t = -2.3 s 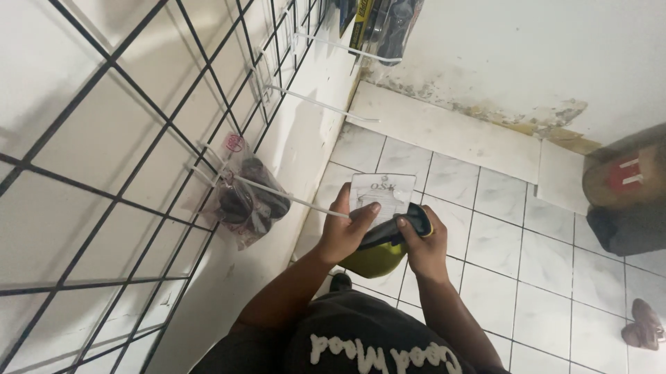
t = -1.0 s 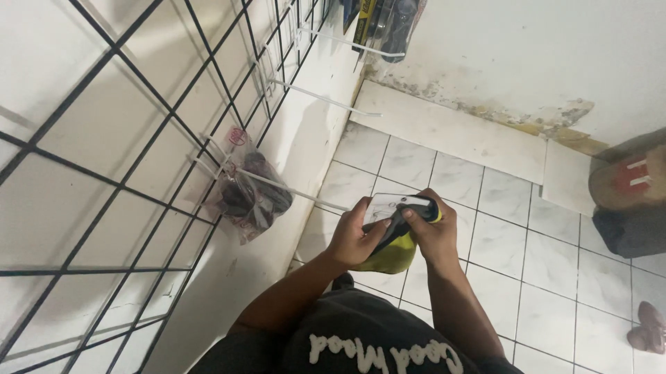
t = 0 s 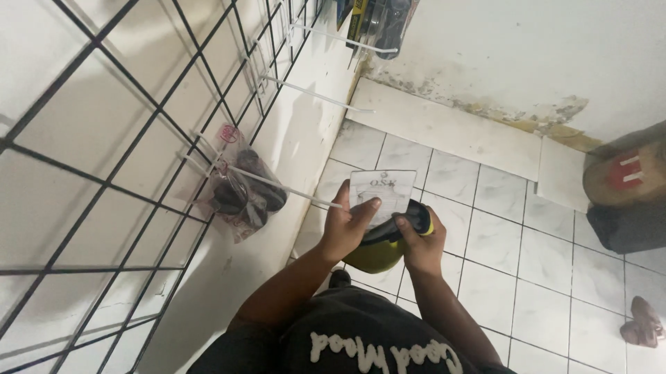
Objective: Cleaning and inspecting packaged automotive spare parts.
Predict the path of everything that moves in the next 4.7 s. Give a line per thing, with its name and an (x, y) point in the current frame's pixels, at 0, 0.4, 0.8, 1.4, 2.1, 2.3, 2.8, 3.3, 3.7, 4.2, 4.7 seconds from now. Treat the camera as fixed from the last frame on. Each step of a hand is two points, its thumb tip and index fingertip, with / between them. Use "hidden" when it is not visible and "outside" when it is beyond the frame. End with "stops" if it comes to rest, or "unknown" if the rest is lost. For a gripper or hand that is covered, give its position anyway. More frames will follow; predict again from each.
blue OSK brake pad package: (381, 196) (392, 206) (378, 191) (380, 216) (377, 209) (376, 222) (379, 240) (385, 232) (381, 249) (382, 246) (384, 223)
yellow and dark gray cloth: (386, 241) (401, 246) (381, 241) (419, 236) (398, 230) (409, 221) (405, 232) (414, 243) stops
left hand: (378, 206)/(366, 183) (388, 222)/(384, 205) (374, 204)/(368, 188) (354, 203)/(371, 186) (366, 207)/(371, 195) (373, 221)/(378, 205) (382, 234)/(383, 222) (381, 232)/(385, 223) (384, 241)/(386, 233) (386, 236)/(388, 228) (379, 223)/(383, 213)
right hand: (392, 219)/(405, 214) (393, 209)/(411, 199) (388, 213)/(401, 210) (407, 207)/(417, 201) (396, 207)/(404, 202) (397, 204)/(406, 200) (387, 221)/(395, 211) (403, 225)/(411, 215) (384, 233)/(393, 218) (390, 230)/(397, 216) (400, 214)/(409, 210)

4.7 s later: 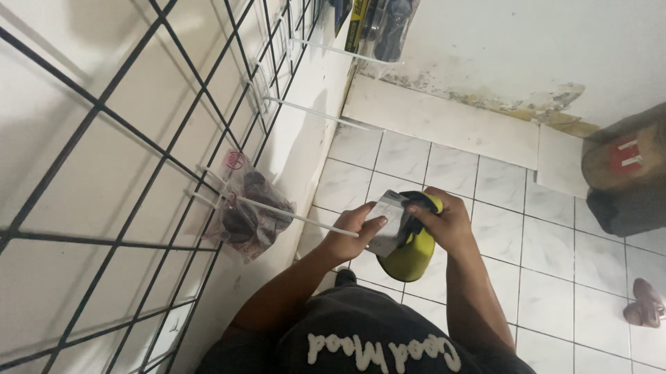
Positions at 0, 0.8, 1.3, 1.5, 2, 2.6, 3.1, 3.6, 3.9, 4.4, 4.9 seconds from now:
blue OSK brake pad package: (387, 222) (388, 197) (405, 233) (397, 234) (389, 198) (399, 179) (400, 168) (407, 166) (402, 171) (399, 169) (394, 168)
yellow and dark gray cloth: (413, 243) (380, 251) (432, 215) (422, 217) (417, 227) (393, 201) (392, 201) (403, 197) (394, 207) (397, 209) (395, 216)
left hand: (382, 223)/(386, 213) (372, 205)/(377, 187) (377, 215)/(397, 204) (385, 226)/(394, 216) (357, 191)/(384, 191) (362, 175)/(394, 185) (351, 161)/(392, 159) (355, 167)/(399, 166) (348, 165)/(395, 157) (342, 167)/(386, 157) (345, 172)/(385, 164)
right hand: (403, 212)/(412, 208) (380, 226)/(395, 221) (425, 221)/(434, 225) (420, 218)/(426, 221) (399, 253)/(416, 219) (368, 231)/(381, 199) (359, 234)/(372, 200) (366, 230)/(383, 193) (361, 240)/(377, 203) (364, 243)/(378, 210) (370, 246)/(380, 213)

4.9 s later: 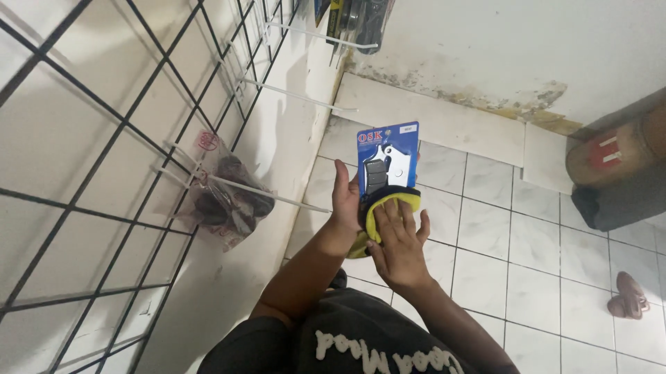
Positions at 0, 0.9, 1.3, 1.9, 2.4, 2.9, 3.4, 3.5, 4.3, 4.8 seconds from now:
blue OSK brake pad package: (387, 164) (395, 177) (397, 178) (396, 175) (395, 169) (398, 171) (389, 164) (394, 169) (389, 165) (389, 174)
yellow and dark gray cloth: (387, 213) (386, 233) (388, 228) (389, 227) (388, 216) (393, 223) (385, 221) (386, 218) (386, 220) (388, 227)
left hand: (338, 168)/(377, 160) (364, 192)/(373, 197) (363, 188)/(387, 177) (360, 181)/(389, 170) (357, 156)/(399, 154) (360, 155)/(401, 153) (353, 149)/(393, 149) (354, 152)/(393, 154) (355, 157)/(390, 157) (356, 159)/(399, 153)
right hand: (362, 243)/(373, 209) (387, 241)/(396, 208) (391, 238)/(398, 207) (388, 237)/(395, 207) (368, 242)/(366, 214) (390, 238)/(380, 218) (380, 235)/(371, 212) (373, 235)/(366, 211) (381, 230)/(375, 212) (395, 233)/(390, 220)

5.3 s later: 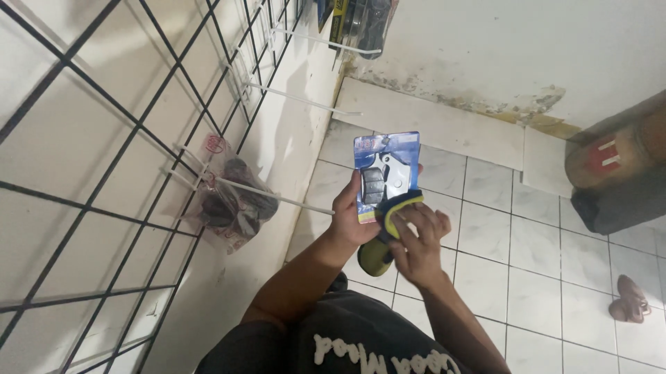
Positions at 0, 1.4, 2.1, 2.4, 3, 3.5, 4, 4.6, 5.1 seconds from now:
left hand: (354, 167)/(390, 162) (353, 173)/(384, 163) (356, 170)/(386, 169) (353, 167)/(384, 171) (355, 172)/(387, 170) (360, 176)/(378, 169) (361, 176)/(379, 166) (365, 186)/(372, 180) (364, 192)/(365, 181)
right hand: (388, 243)/(387, 218) (376, 242)/(374, 216) (370, 243)/(365, 222) (382, 241)/(374, 222) (378, 239)/(372, 221) (386, 236)/(382, 222) (396, 222)/(393, 210) (407, 214)/(404, 188) (399, 215)/(399, 188)

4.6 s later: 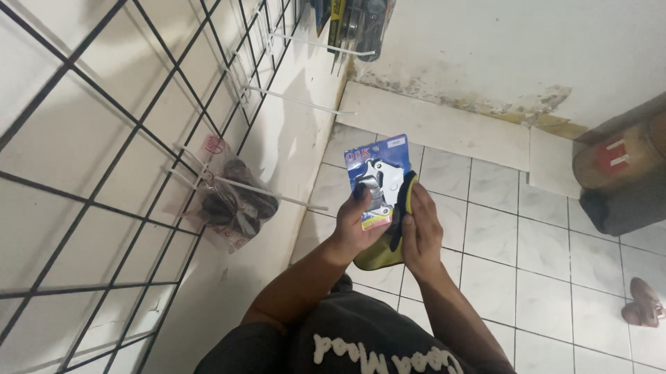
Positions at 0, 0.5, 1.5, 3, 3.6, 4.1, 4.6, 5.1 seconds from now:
blue OSK brake pad package: (379, 182) (375, 181) (387, 199) (382, 186) (394, 192) (394, 177) stops
yellow and dark gray cloth: (394, 232) (390, 233) (409, 222) (391, 212) (404, 225) (396, 204) stops
left hand: (366, 189)/(372, 183) (365, 195)/(365, 184) (384, 217)/(385, 202) (372, 192)/(378, 181) (394, 218)/(397, 195) (378, 193)/(385, 192) (373, 191)/(383, 193) (372, 193)/(387, 190)
right hand: (408, 216)/(404, 190) (399, 217)/(399, 190) (410, 215)/(407, 182) (389, 218)/(400, 187) (432, 190)/(443, 155) (381, 221)/(399, 181) stops

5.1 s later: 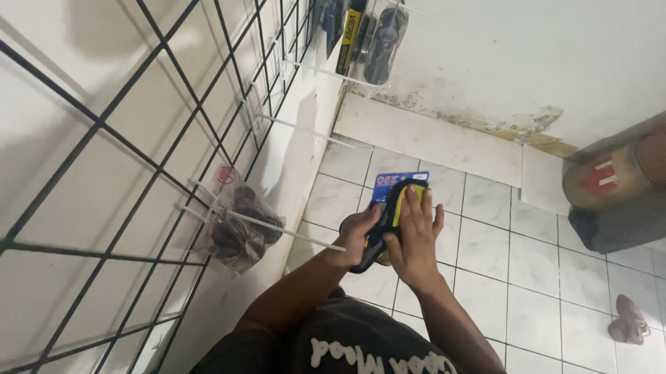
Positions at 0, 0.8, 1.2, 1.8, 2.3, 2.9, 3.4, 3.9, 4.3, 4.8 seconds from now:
blue OSK brake pad package: (391, 192) (389, 213) (392, 201) (376, 192) (376, 201) (379, 210) (376, 217) (375, 207) (379, 215) (382, 220)
yellow and dark gray cloth: (396, 218) (392, 242) (392, 241) (374, 237) (392, 237) (393, 244) (394, 237) (399, 237) (402, 237) (405, 233)
left hand: (371, 206)/(385, 203) (371, 217)/(387, 205) (367, 206)/(386, 183) (370, 220)/(366, 190) (363, 218)/(353, 190) (365, 225)/(357, 198) (368, 235)/(364, 205) (367, 230)/(361, 202) (375, 235)/(367, 206) (378, 238)/(373, 207)
right hand: (381, 236)/(399, 196) (415, 210)/(416, 199) (425, 203)/(424, 197) (402, 211)/(413, 202) (397, 215)/(405, 206) (405, 213)/(408, 209) (403, 214)/(411, 207) (415, 237)/(412, 208) (413, 221)/(415, 213) (412, 223)/(412, 225)

